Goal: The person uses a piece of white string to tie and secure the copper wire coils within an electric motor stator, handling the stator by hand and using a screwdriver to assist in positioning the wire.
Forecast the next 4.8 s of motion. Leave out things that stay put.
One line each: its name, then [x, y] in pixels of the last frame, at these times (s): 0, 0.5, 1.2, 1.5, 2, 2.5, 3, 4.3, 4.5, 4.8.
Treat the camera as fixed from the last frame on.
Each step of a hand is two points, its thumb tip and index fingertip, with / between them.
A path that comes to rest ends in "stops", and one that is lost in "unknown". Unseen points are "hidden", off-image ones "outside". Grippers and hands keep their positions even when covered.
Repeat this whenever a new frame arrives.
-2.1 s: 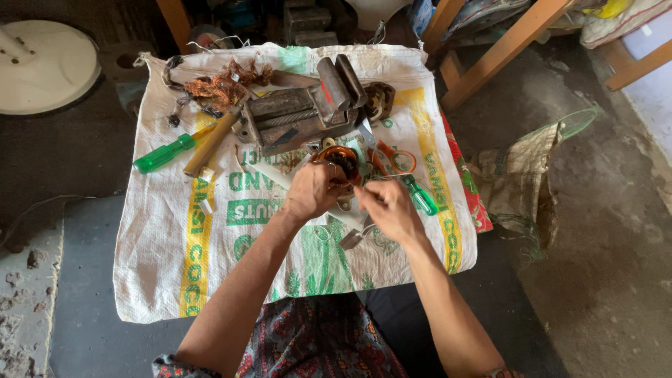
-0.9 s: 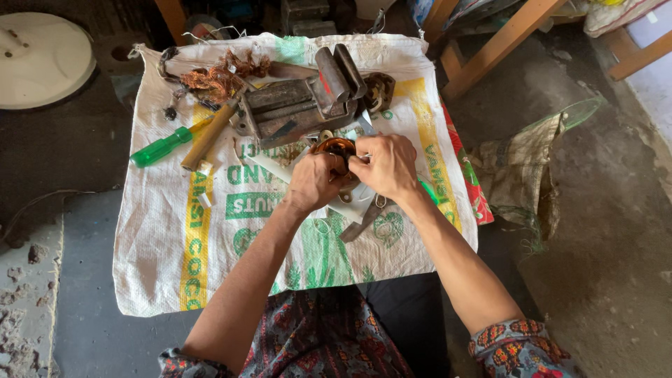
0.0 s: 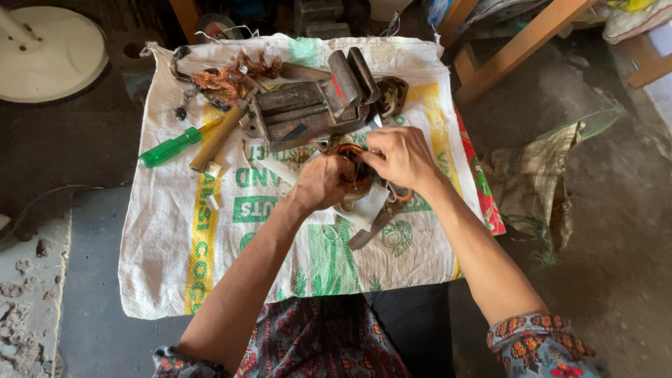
white string: [363, 160] [359, 161] [360, 165] [372, 216] [349, 204] stops
left hand: [353, 181]/[348, 178] [364, 184]/[351, 179] [357, 167]/[357, 170] stops
right hand: [362, 154]/[381, 153] [358, 147]/[374, 143] [358, 145]/[373, 149] [402, 213]/[408, 213] [373, 148]/[373, 143] [370, 148]/[369, 146] [368, 150]/[367, 148] [372, 180]/[376, 172] stops

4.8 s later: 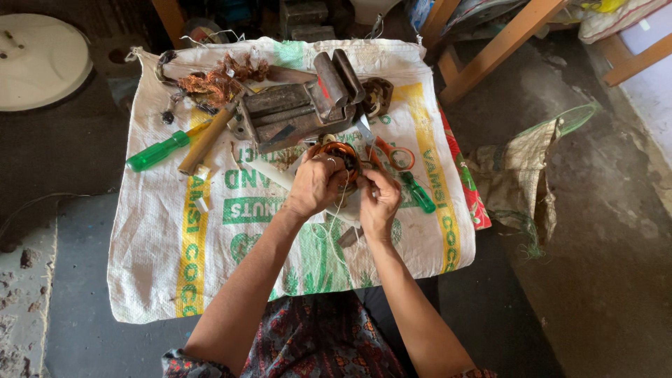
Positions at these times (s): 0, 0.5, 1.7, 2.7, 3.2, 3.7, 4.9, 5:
white string: [338, 208] [339, 209] [337, 211] [351, 163] [348, 165] [346, 177] [335, 213] [344, 194]
left hand: [343, 175]/[343, 174] [341, 175]/[342, 173] [341, 175]/[343, 172] [343, 179]/[342, 177] [341, 191]/[345, 183] [334, 190]/[335, 180] [335, 186]/[335, 179] [339, 192]/[337, 182]
right hand: [362, 181]/[362, 173] [372, 181]/[364, 161] [369, 153]/[369, 139] [360, 154]/[360, 165] [354, 127]/[356, 141] [348, 129]/[356, 142] [337, 192]/[341, 205] [350, 159]/[353, 176]

